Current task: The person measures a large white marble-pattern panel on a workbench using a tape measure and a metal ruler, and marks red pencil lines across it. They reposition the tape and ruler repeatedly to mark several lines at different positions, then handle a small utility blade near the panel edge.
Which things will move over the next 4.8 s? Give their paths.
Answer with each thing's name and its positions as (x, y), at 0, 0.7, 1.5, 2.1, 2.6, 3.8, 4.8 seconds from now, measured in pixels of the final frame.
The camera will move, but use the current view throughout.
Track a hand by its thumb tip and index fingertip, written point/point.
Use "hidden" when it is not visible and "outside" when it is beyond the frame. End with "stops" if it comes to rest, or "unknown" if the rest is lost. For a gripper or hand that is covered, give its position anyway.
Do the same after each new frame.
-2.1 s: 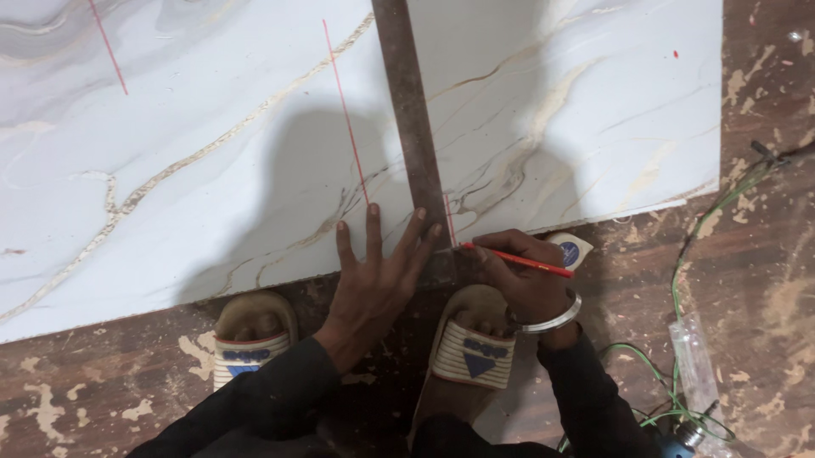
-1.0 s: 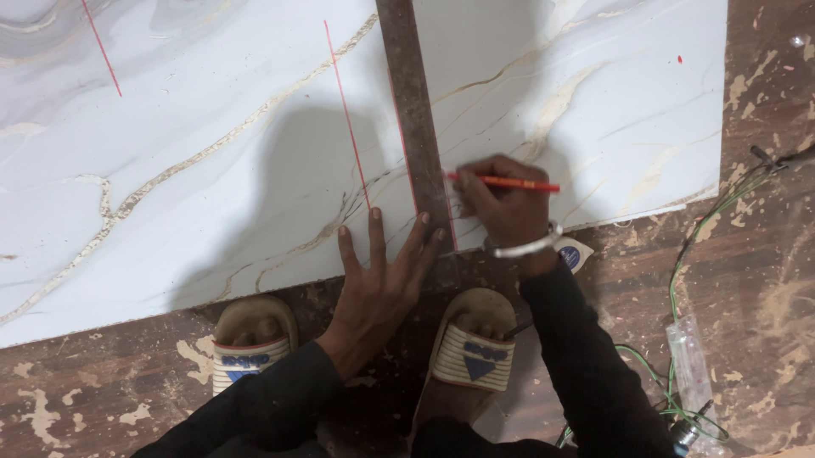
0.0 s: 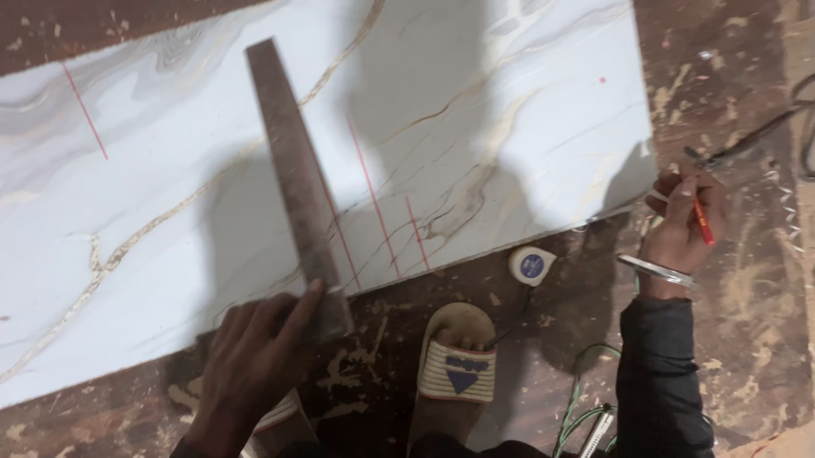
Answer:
metal try square: (306, 204) (495, 161) (575, 153) (581, 111) (602, 109) (610, 109) (609, 106)
red pencil: (700, 216) (646, 344) (618, 329) (661, 213) (657, 210) (660, 217) (663, 211)
left hand: (325, 349)/(318, 290) (399, 269)/(454, 194) (509, 266)/(549, 196) (557, 234)/(573, 194) (588, 236)/(606, 194) (567, 237)/(603, 200) (569, 230)/(601, 198)
right hand: (686, 179)/(674, 170) (639, 313)/(631, 286) (602, 302)/(608, 284) (622, 211)/(651, 185) (626, 204)/(642, 180) (644, 202)/(645, 183) (644, 199)/(647, 181)

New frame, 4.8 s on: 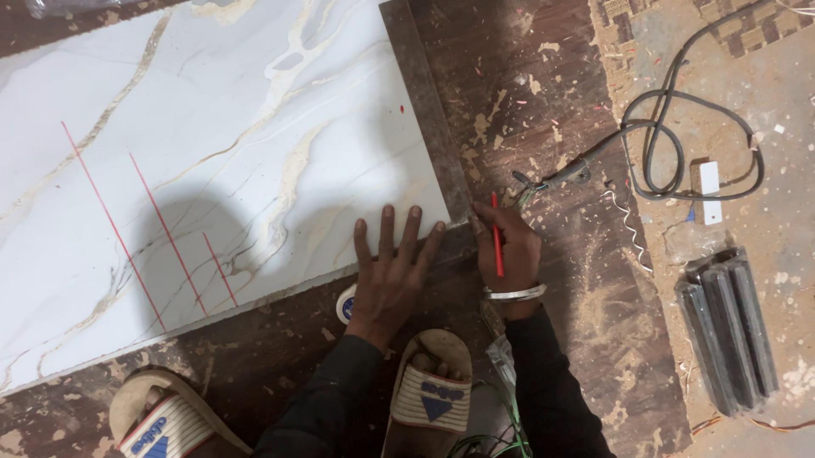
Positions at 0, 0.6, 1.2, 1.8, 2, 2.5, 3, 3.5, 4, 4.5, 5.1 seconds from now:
metal try square: (437, 130) (436, 130) (437, 127) (437, 130) (438, 128) (437, 127) (437, 128) (439, 128) (438, 129) (437, 126) (404, 106)
red pencil: (497, 234) (499, 231) (518, 223) (495, 231) (493, 213) (476, 182) (485, 224) (430, 41) (459, 127) (474, 191) (575, 253)
left hand: (415, 256)/(438, 223) (417, 256)/(439, 223) (414, 254)/(440, 221) (418, 254)/(440, 220) (416, 255)/(441, 221) (421, 255)/(441, 221) (424, 254)/(442, 220) (429, 256)/(443, 220) (430, 257)/(443, 221) (427, 253)/(440, 217) (369, 218)/(377, 178)
right hand: (479, 222)/(479, 204) (477, 221)/(479, 203) (508, 202)/(485, 200) (478, 210)/(471, 217) (470, 190)/(469, 205) (454, 156)/(455, 172) (466, 203)/(474, 218) (399, 11)/(411, 49) (430, 105)/(446, 127) (458, 185)/(468, 192) (583, 226)/(552, 222)

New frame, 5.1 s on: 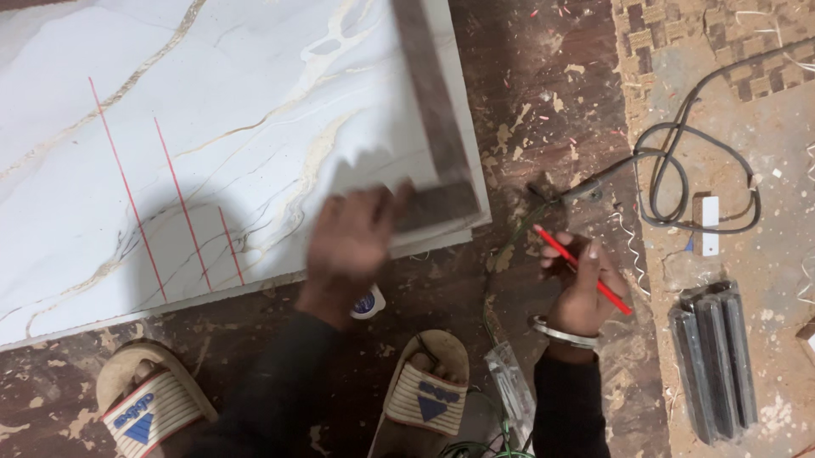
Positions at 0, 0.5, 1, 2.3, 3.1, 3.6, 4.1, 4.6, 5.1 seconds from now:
metal try square: (437, 108) (107, 190) outside stops
red pencil: (582, 270) (436, 314) (390, 313) (541, 212) (514, 225) (512, 228) (510, 232) (518, 232) (552, 270)
yellow and white tape measure: (367, 303) (367, 303) (359, 302) (379, 252) (266, 281) (219, 305) (207, 305) stops
left hand: (386, 214)/(401, 174) (87, 354)/(84, 307) outside/(80, 453) (398, 263)/(362, 251) (288, 285)/(263, 264) (242, 303)/(220, 283) (230, 301)/(210, 283) (228, 300)/(214, 274) (230, 298)/(219, 272)
right hand: (592, 244)/(562, 237) (414, 306)/(411, 286) (354, 322)/(374, 276) (508, 195)/(503, 196) (486, 202)/(492, 207) (487, 212)/(491, 214) (485, 216)/(491, 217) (500, 212)/(496, 209) (570, 249)/(537, 222)

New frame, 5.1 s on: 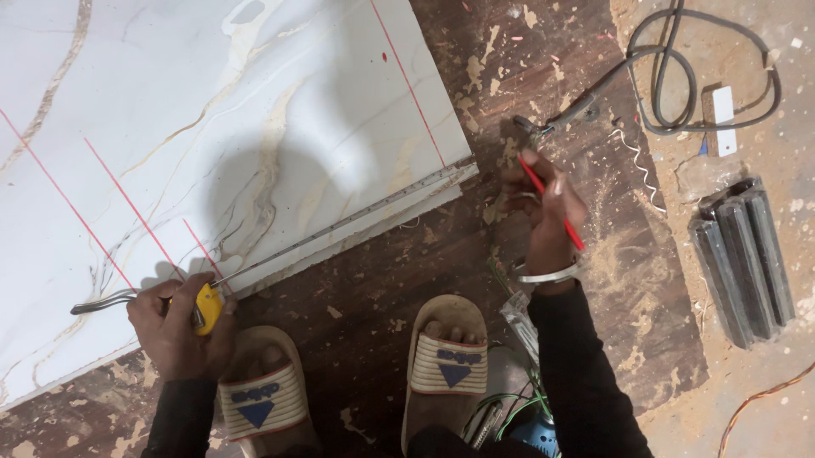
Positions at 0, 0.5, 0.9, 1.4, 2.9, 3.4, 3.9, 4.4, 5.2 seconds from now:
red pencil: (551, 204) (565, 247) (322, 305) (224, 358) (282, 214) (164, 255) (161, 280) (187, 279) (187, 297)
yellow and white tape measure: (206, 307) (322, 305) (355, 292) (341, 280) stops
white utility knife: hidden hidden hidden hidden hidden (298, 262) (258, 290) (285, 256) (263, 270)
left hand: (229, 302)/(208, 279) (353, 318)/(311, 274) (316, 307)/(319, 276) (233, 376)/(254, 371) (266, 246)/(299, 227) (199, 251)/(212, 248) (180, 280)/(194, 266) (178, 291)/(209, 268) (192, 309)/(181, 258)
right hand: (567, 178)/(528, 155) (562, 221)/(554, 187) (332, 309)/(317, 284) (255, 339)/(239, 328) (519, 353)/(536, 342) (353, 243)/(350, 234) (309, 290)/(302, 300) (313, 280)/(308, 271) (287, 279)/(284, 252)

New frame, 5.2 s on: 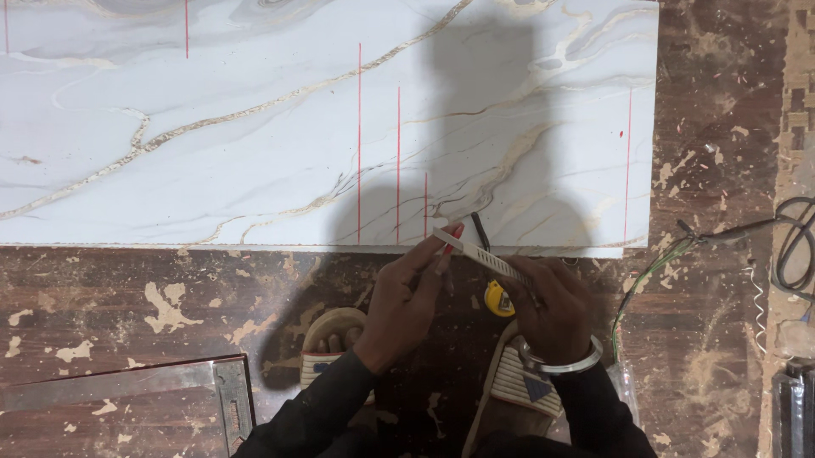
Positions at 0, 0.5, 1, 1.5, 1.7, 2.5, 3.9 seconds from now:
red pencil: (444, 253) (443, 256) (435, 256) (425, 263) (422, 262) (423, 268) (417, 262)
white utility knife: (489, 261) (482, 264) (533, 258) (578, 206) (482, 265) (464, 268) (461, 266)
left hand: (444, 264)/(457, 225) (438, 273)/(448, 231) (429, 269)/(440, 231) (420, 274)/(430, 234) (420, 271)/(429, 234) (419, 279)/(426, 240) (415, 270)/(417, 240)
right hand: (506, 276)/(514, 256) (501, 283)/(505, 265) (543, 252)/(544, 251) (553, 238)/(556, 228) (502, 270)/(507, 254) (480, 286)/(485, 270) (474, 280)/(478, 264)

